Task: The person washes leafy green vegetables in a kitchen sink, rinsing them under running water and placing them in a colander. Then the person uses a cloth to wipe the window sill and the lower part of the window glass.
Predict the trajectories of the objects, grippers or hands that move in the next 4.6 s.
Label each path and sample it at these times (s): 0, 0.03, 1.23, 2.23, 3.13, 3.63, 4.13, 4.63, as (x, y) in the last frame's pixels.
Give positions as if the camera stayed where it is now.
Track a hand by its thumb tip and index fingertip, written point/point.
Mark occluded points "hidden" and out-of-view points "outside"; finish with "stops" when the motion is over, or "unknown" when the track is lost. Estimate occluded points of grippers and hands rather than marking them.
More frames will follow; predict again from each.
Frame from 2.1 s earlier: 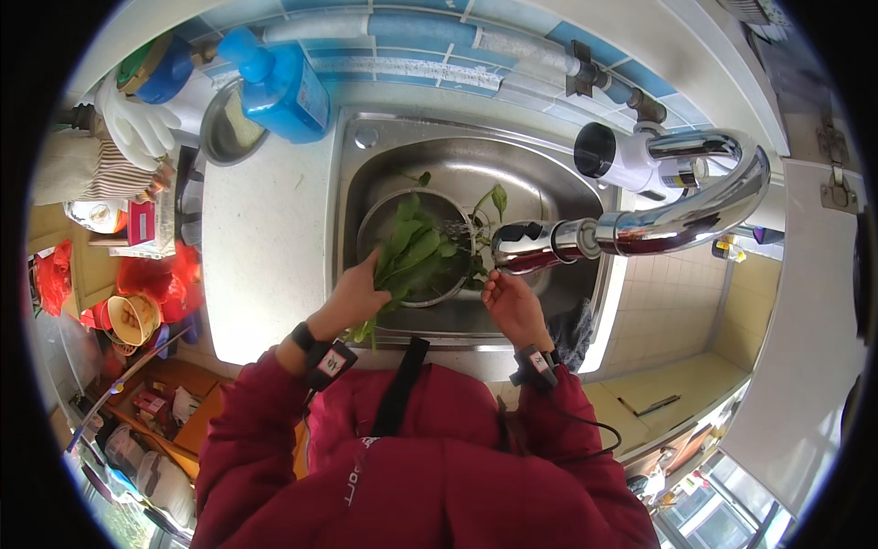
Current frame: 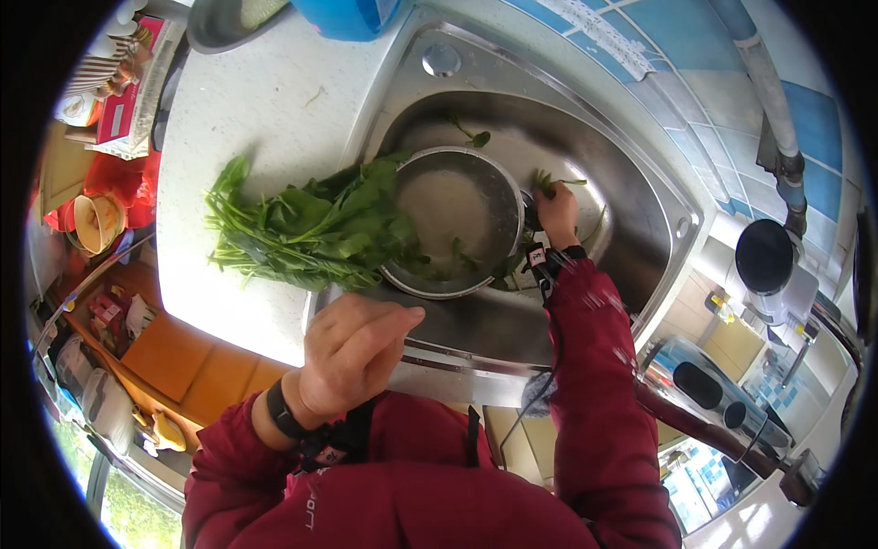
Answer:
small handful of loose green leaves: (549, 183) (555, 185) (411, 271) (394, 256) (412, 252) (337, 240) (319, 236) (308, 232)
left hand: (395, 322)/(416, 311) (396, 322)/(416, 311) (410, 247)/(431, 249) (396, 263)/(412, 266) (423, 270)/(441, 269) (350, 262)/(379, 264) (331, 257)/(360, 261) (320, 257)/(353, 259)
right hand: (533, 190)/(547, 188) (539, 190)/(548, 190) (523, 302)/(512, 283) (487, 295)/(487, 284) (501, 243)/(492, 227) (419, 253)/(433, 227) (462, 233)/(460, 234) (465, 221)/(469, 216)

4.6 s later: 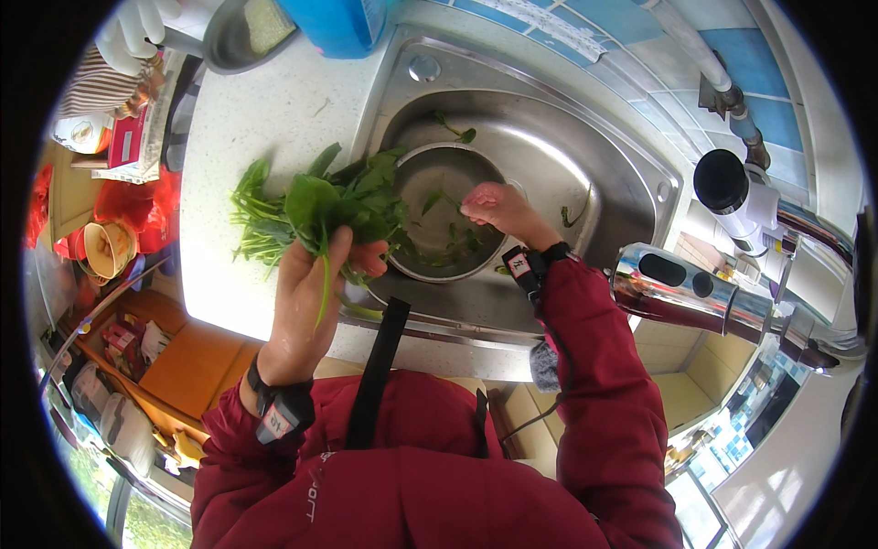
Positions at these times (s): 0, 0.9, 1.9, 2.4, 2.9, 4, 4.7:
small handful of loose green leaves: (327, 213) (332, 220) (374, 231) (382, 232) (436, 223) (429, 253) (437, 242)
left hand: (339, 229)/(366, 232) (346, 237)/(370, 239) (385, 249)/(406, 252) (394, 252)/(413, 253) (454, 246)/(450, 225) (446, 272)/(449, 274) (455, 261)/(458, 264)
right hand: (462, 210)/(464, 206) (398, 236)/(400, 229) (477, 222)/(483, 218) (454, 243)/(460, 234) (472, 230)/(461, 209) (487, 163)/(467, 151) (539, 177)/(535, 154)

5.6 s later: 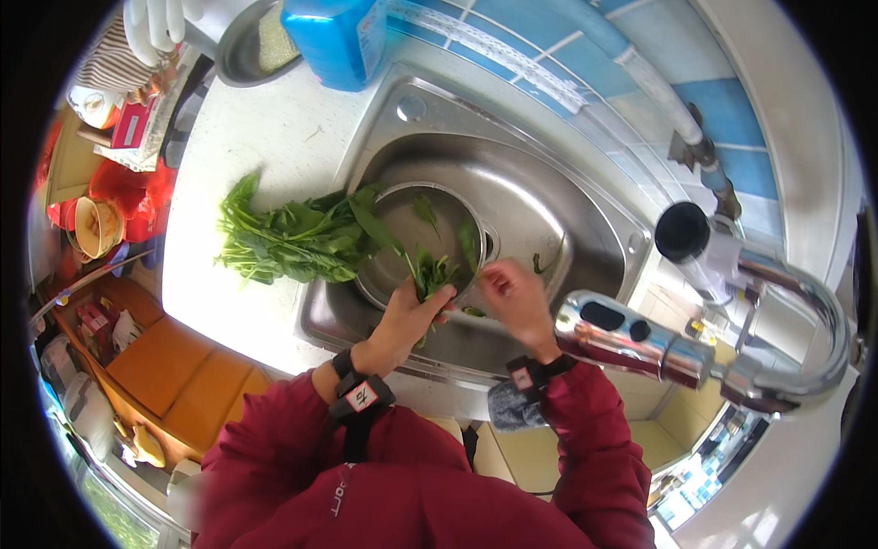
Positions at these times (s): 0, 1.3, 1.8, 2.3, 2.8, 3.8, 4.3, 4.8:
small handful of loose green leaves: (427, 273) (415, 238) (437, 235) (415, 228) (406, 236) (435, 232) (417, 214) (391, 213)
left hand: (446, 287)/(447, 287) (428, 261)/(434, 255) (450, 255)/(452, 244) (429, 252)/(438, 245) (419, 264)/(429, 257) (450, 248)/(458, 250) (432, 239)/(442, 237) (406, 234)/(418, 230)
right hand: (483, 281)/(485, 271) (464, 330)/(462, 321) (472, 296)/(451, 261) (434, 294)/(420, 277) (418, 292)/(416, 295) (458, 263)/(449, 243) (447, 282)/(440, 274) (451, 262)/(449, 257)

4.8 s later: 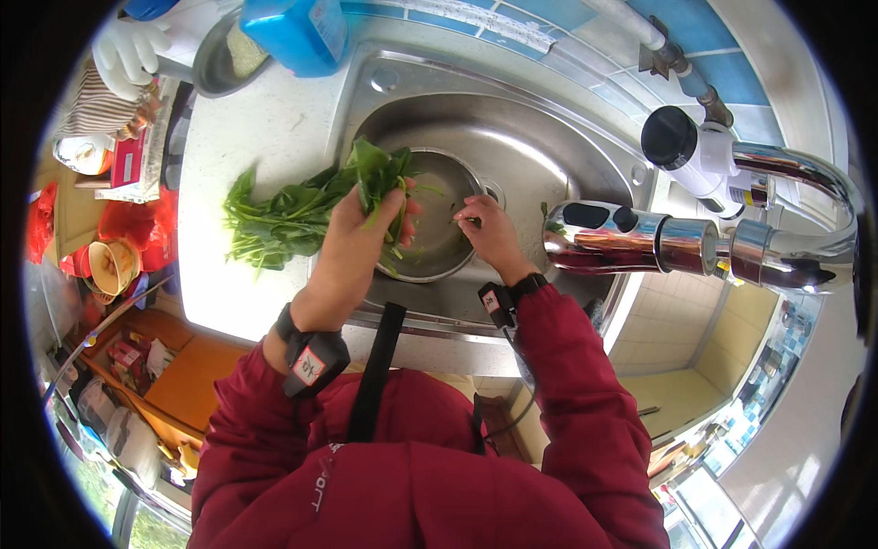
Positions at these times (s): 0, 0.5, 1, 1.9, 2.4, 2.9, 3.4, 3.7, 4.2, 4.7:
small handful of loose green leaves: (380, 176) (337, 180) (440, 204) (492, 175) (495, 169) (496, 168) (493, 167) (506, 194) (486, 210) (491, 210)
chrome faucet lever: hidden hidden hidden (727, 210) (713, 195) (729, 210) stops
left hand: (397, 192)/(410, 188) (352, 193)/(368, 184) (451, 213)/(463, 217) (499, 195)/(504, 193) (504, 178)/(514, 176) (507, 176)/(515, 169) (480, 231)/(486, 201) (493, 254)/(497, 215) (449, 180)/(472, 183) (464, 192)/(464, 174)
right hand: (458, 223)/(455, 218) (436, 195)/(434, 187) (462, 237)/(465, 207) (747, 244)/(742, 235) (740, 211)/(735, 197) (535, 238)/(511, 230) (495, 201)/(473, 195) (497, 206)/(483, 195) (480, 225)/(472, 224) (498, 226)/(491, 218)

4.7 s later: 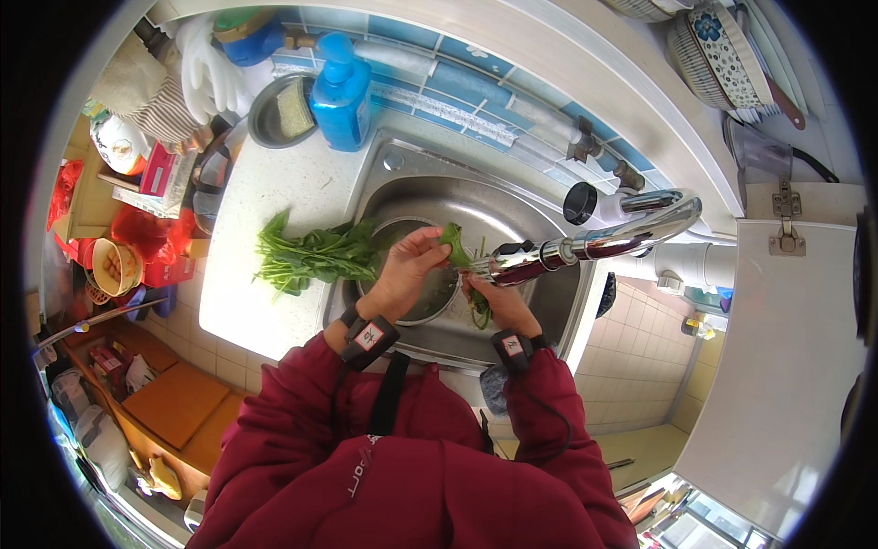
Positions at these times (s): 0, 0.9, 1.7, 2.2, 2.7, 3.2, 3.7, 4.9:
small handful of loose green leaves: (462, 264) (470, 280) (467, 253) (469, 250) (461, 250) (446, 259) (464, 297) (430, 289)
left hand: (444, 248)/(445, 236) (436, 266)/(435, 266) (469, 263)/(462, 228) (474, 258)/(482, 254) (468, 258)/(473, 258) (455, 265)/(459, 261) (463, 308)/(462, 296) (428, 298)/(426, 284)
right hand: (468, 276)/(463, 271) (479, 260)/(466, 256) (449, 272)/(457, 248) (546, 279)/(527, 267) (638, 263)/(632, 233) (629, 280)/(636, 259) (456, 310)/(452, 313) (485, 315)/(475, 307)

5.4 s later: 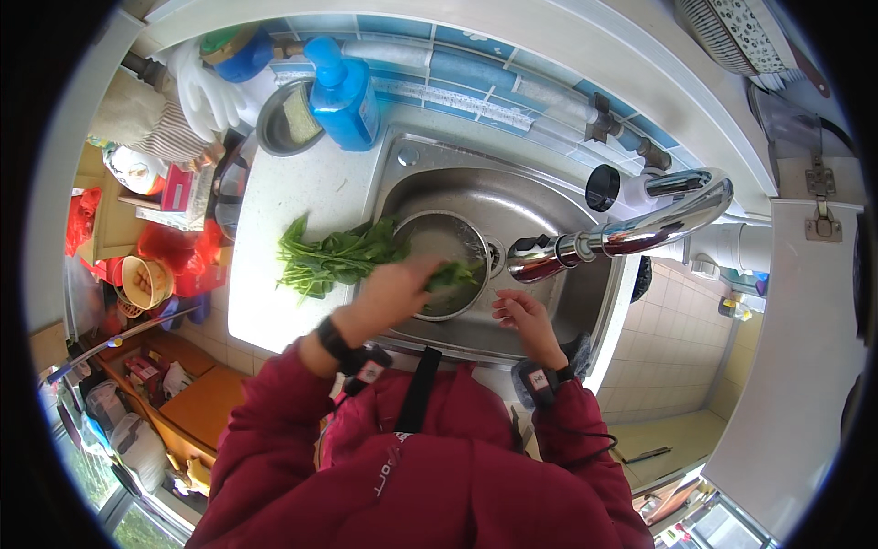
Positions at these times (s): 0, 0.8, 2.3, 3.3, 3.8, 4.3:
small handful of loose green leaves: (447, 276) (322, 234) hidden hidden hidden hidden
thin green stem scrap: hidden hidden hidden (537, 345) (655, 417) (689, 428)
small green leaf scrap: hidden hidden (328, 177) (511, 321) (633, 339) hidden
left hand: (426, 291)/(440, 262) (320, 222)/(321, 212) (337, 192)/(340, 191) (522, 309)/(524, 305) (638, 334)/(640, 332) (694, 296)/(693, 293)
right hand: (508, 301)/(497, 295) (552, 309)/(547, 302) (536, 277)/(529, 268) (526, 338)/(529, 316) (651, 405)/(659, 392) (684, 425)/(686, 418)

